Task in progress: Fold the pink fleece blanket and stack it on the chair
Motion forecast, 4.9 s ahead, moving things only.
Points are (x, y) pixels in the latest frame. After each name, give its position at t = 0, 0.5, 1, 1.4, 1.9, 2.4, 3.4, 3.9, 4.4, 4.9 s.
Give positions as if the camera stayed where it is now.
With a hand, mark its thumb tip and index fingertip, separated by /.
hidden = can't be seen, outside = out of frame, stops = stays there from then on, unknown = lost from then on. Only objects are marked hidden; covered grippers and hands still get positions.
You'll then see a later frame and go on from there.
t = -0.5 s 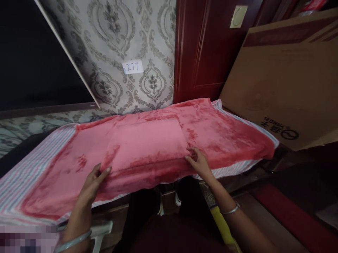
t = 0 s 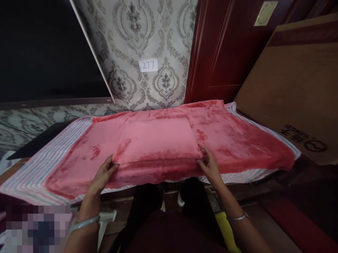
folded pink fleece blanket: (158, 139) (153, 136) (157, 136) (158, 136) (157, 135) (158, 131) (156, 134) (157, 138) stops
left hand: (122, 164)/(121, 157) (117, 151)/(116, 151) (144, 136)/(143, 126) (147, 139)/(148, 127) (157, 136)/(162, 124) (154, 122)/(155, 118) (155, 129)/(154, 121) stops
right hand: (197, 158)/(199, 148) (197, 142)/(195, 138) (185, 114)/(188, 117) (194, 133)/(191, 132) (189, 139)/(187, 138) unknown

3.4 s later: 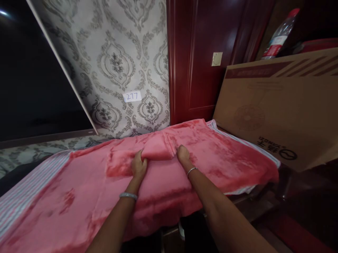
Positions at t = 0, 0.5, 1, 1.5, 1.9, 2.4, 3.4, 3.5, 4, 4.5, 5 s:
folded pink fleece blanket: (144, 169) (144, 174) (144, 174) (146, 173) (145, 172) (142, 175) (143, 174) (144, 175) stops
left hand: (144, 159)/(143, 150) (147, 159)/(145, 149) (147, 159)/(145, 149) (147, 160)/(145, 150) (146, 160)/(145, 150) (148, 164)/(149, 153) (120, 201)/(125, 188) (117, 204)/(122, 189) (117, 208)/(124, 195) (137, 166)/(134, 156) (138, 167)/(135, 158)

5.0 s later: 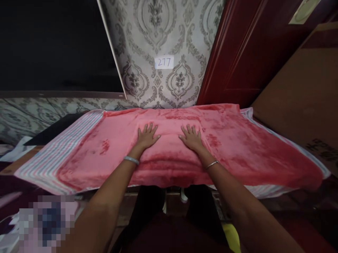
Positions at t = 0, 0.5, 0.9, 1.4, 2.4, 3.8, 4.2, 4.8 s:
folded pink fleece blanket: (169, 141) (169, 141) (169, 141) (169, 141) (165, 146) (168, 150) (188, 123) (193, 117)
left hand: (159, 135)/(156, 127) (168, 155)/(169, 142) (145, 154)/(146, 145) (143, 155)/(144, 146) (196, 162)/(196, 152) (196, 155)/(196, 149) (201, 97)/(198, 99) (156, 54)/(158, 59)
right hand: (179, 136)/(182, 128) (174, 153)/(174, 142) (194, 158)/(193, 147) (201, 168)/(203, 152) (202, 161)/(202, 154) (210, 162)/(210, 154) (196, 161)/(184, 161) (212, 146)/(200, 140)

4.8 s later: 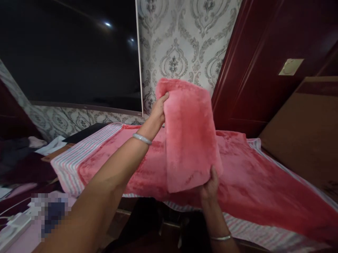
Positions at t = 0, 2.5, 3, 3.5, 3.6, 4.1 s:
folded pink fleece blanket: (190, 135) hidden (185, 157) (187, 167) (188, 167) (184, 174)

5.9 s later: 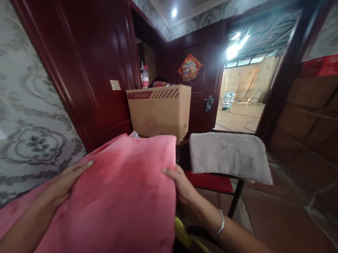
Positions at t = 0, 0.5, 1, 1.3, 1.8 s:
folded pink fleece blanket: (124, 191) (225, 140) (232, 149) stops
left hand: (97, 162)/(97, 164) (179, 112)/(179, 114) (200, 127)/(197, 130) (199, 124)/(196, 126) (196, 122)/(193, 117)
right hand: (163, 170)/(158, 164) (250, 106)/(243, 110) unknown

